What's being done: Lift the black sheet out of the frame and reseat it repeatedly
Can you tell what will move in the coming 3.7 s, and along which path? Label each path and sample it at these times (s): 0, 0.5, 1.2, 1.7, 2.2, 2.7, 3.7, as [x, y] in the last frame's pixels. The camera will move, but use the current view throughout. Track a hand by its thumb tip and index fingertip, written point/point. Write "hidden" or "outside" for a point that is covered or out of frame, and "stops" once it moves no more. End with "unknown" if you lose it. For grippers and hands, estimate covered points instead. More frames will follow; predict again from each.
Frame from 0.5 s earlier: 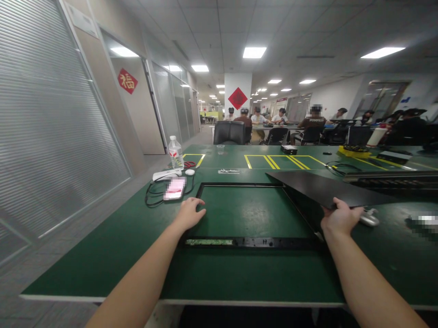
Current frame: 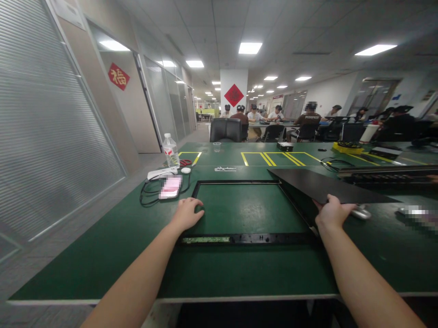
thin black sheet: [318, 183] [318, 184] [314, 183] [312, 182] [311, 183] [311, 182] [295, 180]

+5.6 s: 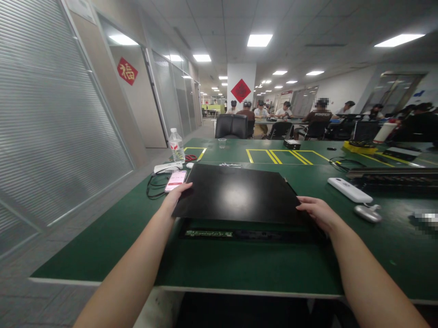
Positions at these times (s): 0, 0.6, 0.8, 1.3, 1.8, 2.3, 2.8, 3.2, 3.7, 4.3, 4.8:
thin black sheet: [241, 192] [241, 196] [243, 198] [245, 199] [246, 199] [246, 199] [246, 198] [247, 199] [247, 199] [247, 200] [247, 202]
left hand: [193, 185]/[194, 179] [198, 189]/[195, 183] [200, 190]/[196, 186] [203, 192]/[201, 188] [203, 194]/[201, 191] [199, 192]/[201, 189] [201, 193]/[204, 188] [203, 194]/[204, 189] [202, 193]/[203, 189] [203, 195]/[202, 191] [202, 199]/[202, 197]
right hand: [296, 209]/[294, 199] [305, 202]/[303, 198] [307, 202]/[305, 198] [310, 202]/[306, 198] [308, 203]/[304, 200] stops

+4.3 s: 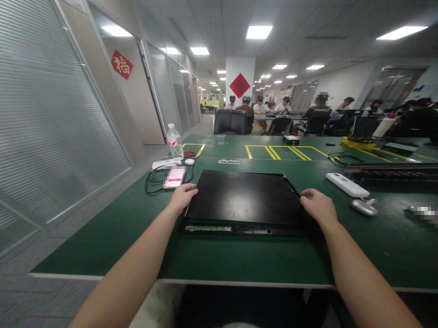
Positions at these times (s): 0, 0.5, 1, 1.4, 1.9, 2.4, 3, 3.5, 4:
left hand: [201, 191]/[200, 188] [200, 195]/[201, 193] [198, 196]/[199, 193] [198, 195]/[199, 193] [198, 195]/[199, 197] [197, 196]/[199, 199] [192, 195]/[200, 194] stops
right hand: [303, 199]/[301, 196] [304, 199]/[301, 196] [303, 198]/[300, 197] [301, 199]/[299, 198] [301, 198]/[298, 199] [300, 204]/[295, 202] [309, 215]/[305, 208] [307, 216]/[302, 211] [307, 216]/[301, 213]

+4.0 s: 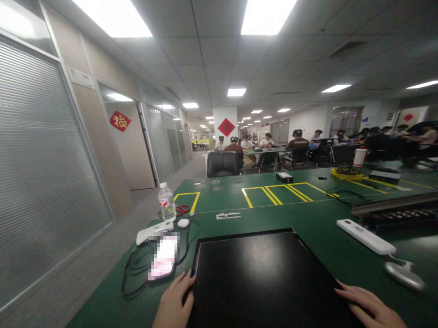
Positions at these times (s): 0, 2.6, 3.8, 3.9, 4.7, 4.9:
thin black sheet: [259, 282] [260, 277] [263, 279] [263, 280] [263, 276] [263, 274]
left hand: [188, 292]/[196, 278] [200, 276]/[198, 283] [192, 285]/[193, 286] [192, 285]/[194, 286] [202, 279]/[197, 267] [205, 284]/[198, 261]
right hand: [348, 303]/[337, 293] [323, 268]/[316, 257] [332, 275]/[319, 262] [332, 274]/[319, 262] [332, 273]/[322, 265] [333, 273]/[322, 264]

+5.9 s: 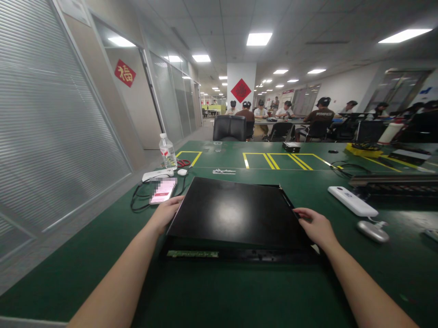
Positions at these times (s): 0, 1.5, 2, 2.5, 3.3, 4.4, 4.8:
thin black sheet: [237, 211] [249, 201] [293, 192] [331, 193] [332, 194] [325, 192] [324, 192]
left hand: [188, 204]/[189, 198] [190, 200]/[190, 192] [182, 189]/[186, 205] [191, 207]/[191, 206] [195, 213]/[195, 213] [195, 214]/[196, 213] [183, 211]/[191, 207]
right hand: [301, 219]/[293, 212] [316, 203]/[295, 207] [340, 205]/[328, 194] [350, 211]/[370, 216] [333, 207]/[353, 204] [316, 206]/[336, 205] [317, 206]/[334, 204]

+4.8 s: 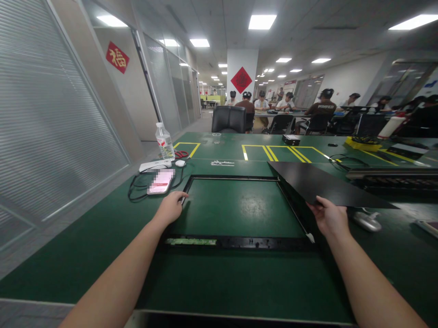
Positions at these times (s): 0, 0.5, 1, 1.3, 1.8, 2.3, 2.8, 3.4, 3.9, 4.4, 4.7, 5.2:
thin black sheet: [322, 184] [322, 185] [316, 182] [293, 182] [256, 189] [244, 200] [233, 199] [233, 201] [237, 203] stops
left hand: [181, 202]/[189, 198] [183, 204]/[191, 199] [187, 201]/[191, 198] [185, 200]/[188, 195] [179, 186]/[178, 187] [181, 191]/[179, 188] [179, 190]/[172, 186] [181, 191]/[174, 189] [185, 194]/[180, 190] [191, 197]/[184, 190] [191, 197]/[186, 190] [192, 198]/[188, 191]
right hand: [314, 198]/[331, 195] [318, 197]/[333, 197] [319, 198]/[332, 196] [318, 199]/[324, 193] [325, 203]/[314, 186] [307, 207]/[292, 193] [294, 211]/[284, 200] [300, 207]/[296, 200] [303, 206]/[299, 200] [305, 206]/[301, 203] [304, 207]/[299, 205] [302, 207]/[298, 208]

